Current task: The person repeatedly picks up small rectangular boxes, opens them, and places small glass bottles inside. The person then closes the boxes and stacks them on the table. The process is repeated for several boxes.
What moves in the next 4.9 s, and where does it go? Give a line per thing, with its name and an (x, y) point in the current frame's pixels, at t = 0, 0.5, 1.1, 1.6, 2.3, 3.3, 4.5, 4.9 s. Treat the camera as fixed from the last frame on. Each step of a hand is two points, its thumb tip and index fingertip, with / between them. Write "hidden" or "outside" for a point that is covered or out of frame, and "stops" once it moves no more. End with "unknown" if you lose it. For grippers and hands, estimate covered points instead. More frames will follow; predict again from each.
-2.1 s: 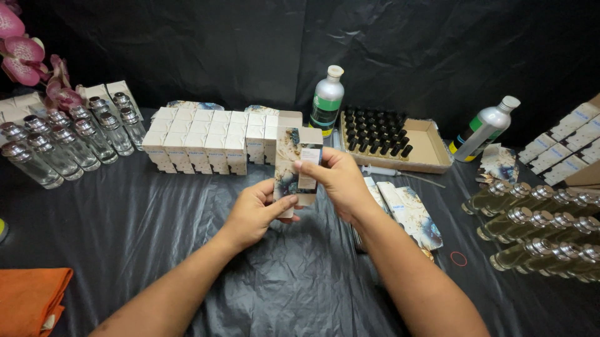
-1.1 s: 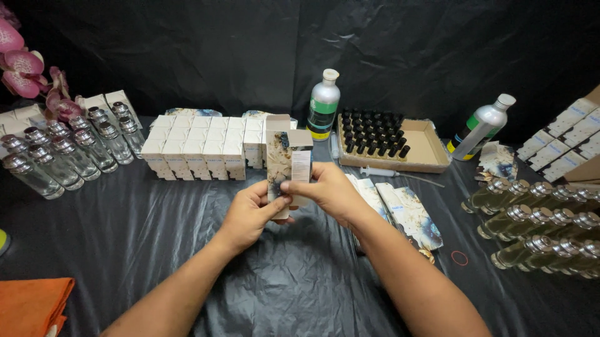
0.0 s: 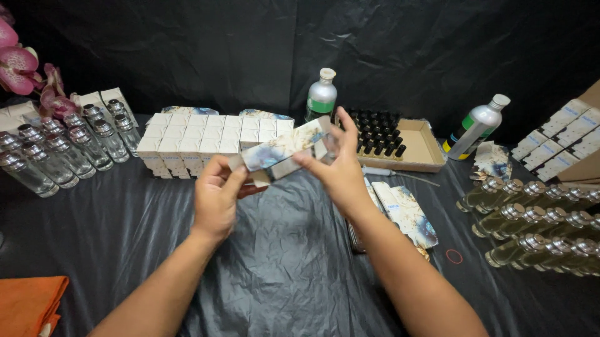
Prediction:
small patterned perfume box: (284, 152) (269, 177) (275, 194) (281, 189) (290, 214) (289, 212) (284, 207) (281, 204)
left hand: (245, 166)/(244, 168) (245, 170)/(245, 167) (247, 167)/(251, 157) (277, 196)/(274, 162) (286, 214)/(288, 183) (285, 211)/(287, 182) (281, 206)/(280, 176) (276, 202)/(277, 171)
right hand: (290, 152)/(342, 108) (273, 201)/(268, 162) (274, 208)/(266, 169) (280, 202)/(283, 161) (287, 160)/(283, 158) (289, 164)/(284, 157) (303, 156)/(287, 148) (297, 164)/(284, 148)

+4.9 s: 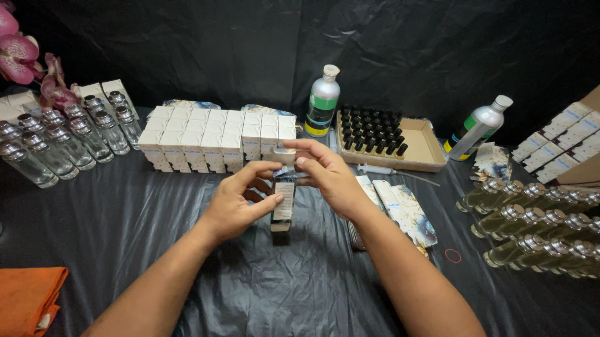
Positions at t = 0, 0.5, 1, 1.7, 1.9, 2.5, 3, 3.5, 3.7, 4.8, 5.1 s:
small patterned perfume box: (283, 199) (281, 196) (280, 195) (279, 191) (276, 183) (268, 167) (290, 169) (280, 185) (281, 187) (290, 199) (290, 200)
left hand: (278, 198)/(279, 166) (277, 196)/(272, 165) (275, 194)/(263, 163) (272, 187)/(266, 154) (267, 181)/(261, 145) (254, 163)/(243, 148) (284, 200)/(272, 161) (278, 191)/(268, 149) (279, 193)/(274, 155) (289, 206)/(290, 176) (289, 207)/(291, 177)
right hand: (300, 160)/(287, 144) (294, 158)/(279, 154) (291, 163)/(280, 161) (283, 175)/(275, 145) (275, 208)/(280, 149) (282, 186)/(281, 149) (295, 166)/(318, 114) (283, 175)/(284, 153) (282, 177)/(281, 158) (291, 161)/(290, 152) (291, 162)/(290, 151)

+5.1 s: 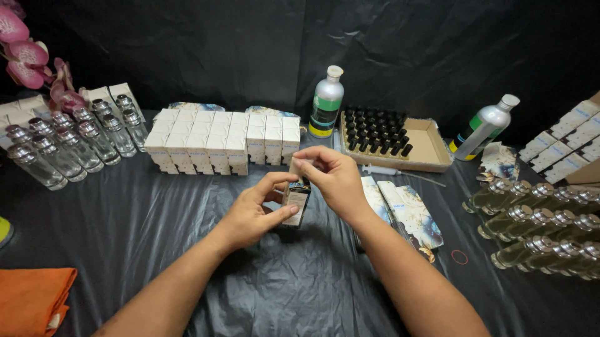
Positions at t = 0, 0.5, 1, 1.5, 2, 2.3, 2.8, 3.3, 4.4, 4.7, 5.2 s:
small patterned perfume box: (295, 202) (294, 202) (293, 202) (284, 195) (285, 190) (282, 187) (291, 189) (294, 187) (273, 194) (275, 189) (269, 183)
small glass bottle with black cap: hidden hidden hidden hidden hidden hidden hidden (406, 119) (277, 166) (272, 165) hidden
left hand: (294, 209)/(296, 179) (293, 208)/(295, 179) (292, 207)/(292, 177) (286, 202)/(287, 159) (283, 199)/(275, 153) (281, 197)/(264, 148) (289, 201)/(284, 169) (290, 200)/(288, 167) (273, 200)/(271, 167) (273, 192)/(270, 163) (270, 185)/(256, 142)
right hand: (296, 163)/(295, 153) (299, 163)/(296, 153) (301, 156)/(295, 146) (283, 183)/(287, 141) (294, 169)/(290, 137) (291, 168)/(293, 133) (400, 105)/(400, 96) (406, 118)/(404, 113) (281, 153)/(281, 137) (273, 163)/(273, 147) (273, 168)/(273, 154)

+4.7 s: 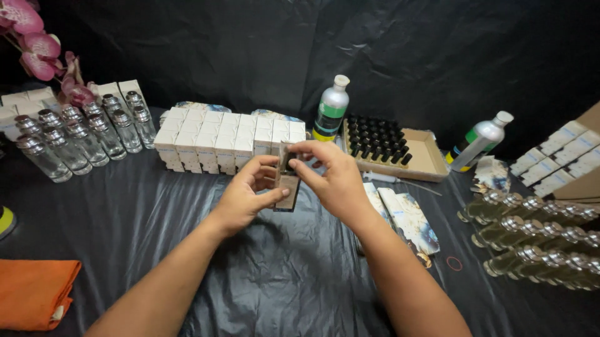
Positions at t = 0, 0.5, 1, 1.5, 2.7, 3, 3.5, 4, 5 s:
small patterned perfume box: (287, 189) (284, 182) (286, 186) (289, 187) (278, 170) (279, 168) (285, 192) (264, 159) (262, 151)
left hand: (285, 192)/(282, 163) (283, 184)/(271, 142) (286, 189)/(284, 160) (287, 190)/(283, 159) (279, 176)/(262, 139) (280, 176)/(270, 143) (281, 196)/(276, 180) (264, 170)/(262, 158) (276, 176)/(273, 168)
right hand: (290, 162)/(290, 147) (289, 168)/(289, 154) (289, 171)/(307, 133) (303, 153)/(296, 140) (274, 190)/(300, 144) (275, 193)/(291, 166) (293, 201)/(278, 191) (300, 186)/(296, 164) (298, 187)/(296, 168)

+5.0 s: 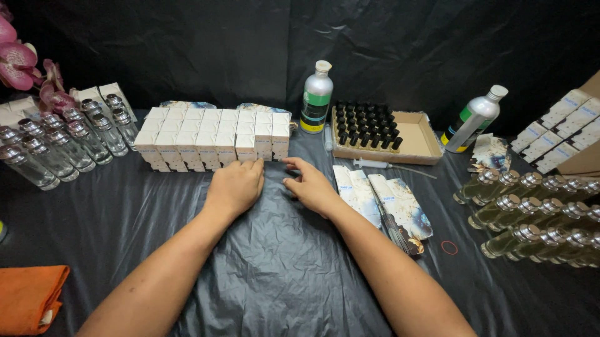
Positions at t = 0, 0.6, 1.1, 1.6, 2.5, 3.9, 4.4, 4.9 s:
left hand: (261, 172)/(259, 164) (260, 170)/(256, 165) (260, 170)/(258, 164) (259, 172)/(256, 170) (257, 178)/(256, 168) (258, 160)/(244, 139) (257, 161)/(243, 139) (256, 159)/(251, 149)
right hand: (284, 182)/(283, 163) (285, 183)/(281, 164) (285, 182)/(282, 164) (284, 183)/(281, 166) (285, 182)/(280, 167) (286, 182)/(281, 168) (287, 177)/(283, 161) (352, 177)/(353, 158)

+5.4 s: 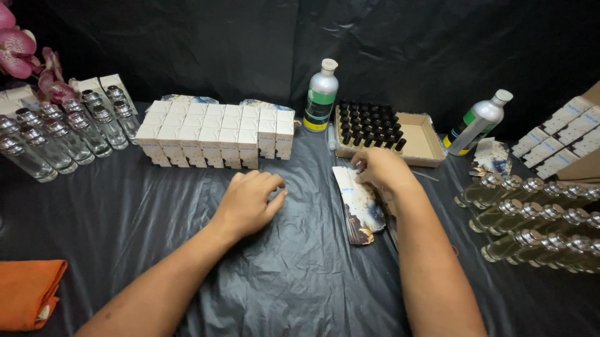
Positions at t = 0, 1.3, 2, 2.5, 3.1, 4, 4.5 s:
small patterned perfume box: (367, 200) (277, 167) (271, 168) (275, 167) (272, 150) (288, 162) (284, 159)
left hand: (285, 194)/(281, 190) (263, 169)/(258, 149) (288, 185)/(267, 156) (280, 178)/(282, 170) (280, 174)/(279, 178) (291, 190)/(290, 190) (288, 187)/(286, 185)
right hand: (357, 179)/(353, 165) (297, 157)/(300, 123) (286, 152)/(291, 131) (283, 155)/(306, 119) (270, 172)/(273, 163) (286, 147)/(287, 141) (285, 155)/(285, 148)

